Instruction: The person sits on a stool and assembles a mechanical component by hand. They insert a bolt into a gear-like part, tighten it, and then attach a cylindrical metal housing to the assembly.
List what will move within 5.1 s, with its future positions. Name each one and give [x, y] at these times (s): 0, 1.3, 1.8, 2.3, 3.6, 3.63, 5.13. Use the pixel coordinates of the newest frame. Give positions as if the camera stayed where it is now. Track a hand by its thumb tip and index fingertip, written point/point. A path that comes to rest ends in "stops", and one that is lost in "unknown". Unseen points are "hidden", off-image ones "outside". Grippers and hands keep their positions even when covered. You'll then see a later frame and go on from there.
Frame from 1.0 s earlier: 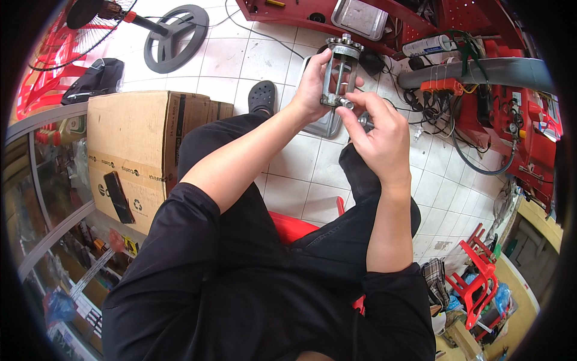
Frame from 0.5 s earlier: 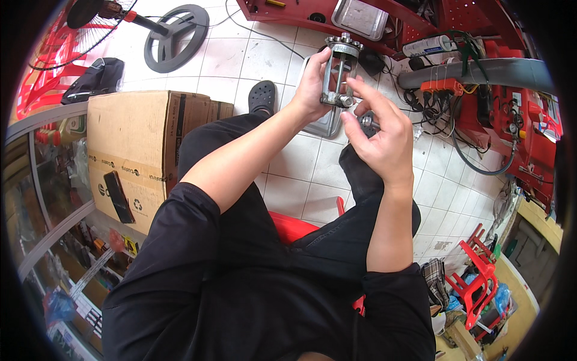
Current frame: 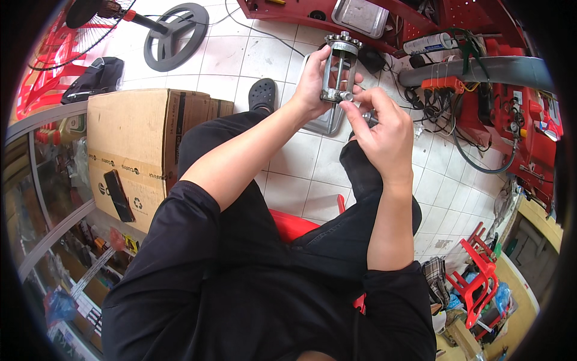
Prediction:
cylindrical metal housing with central rod: [340, 69] [344, 86] [343, 89] stops
small silver bolt: [347, 97] [355, 86] [357, 82] [358, 84] hidden hidden [359, 85]
round dark metal fitting: [369, 117] hidden hidden hidden hidden hidden [378, 99]
left hand: [326, 45]/[352, 60] [334, 62]/[357, 78] [333, 65]/[355, 81] [332, 66]/[358, 87] [333, 67]/[356, 86] [333, 66]/[357, 86] [338, 66]/[357, 84]
right hand: [350, 107]/[351, 89] [357, 93]/[360, 76] [359, 87]/[362, 76] [361, 84]/[361, 75] [357, 87]/[362, 79] [358, 87]/[362, 78] [357, 89]/[361, 84]

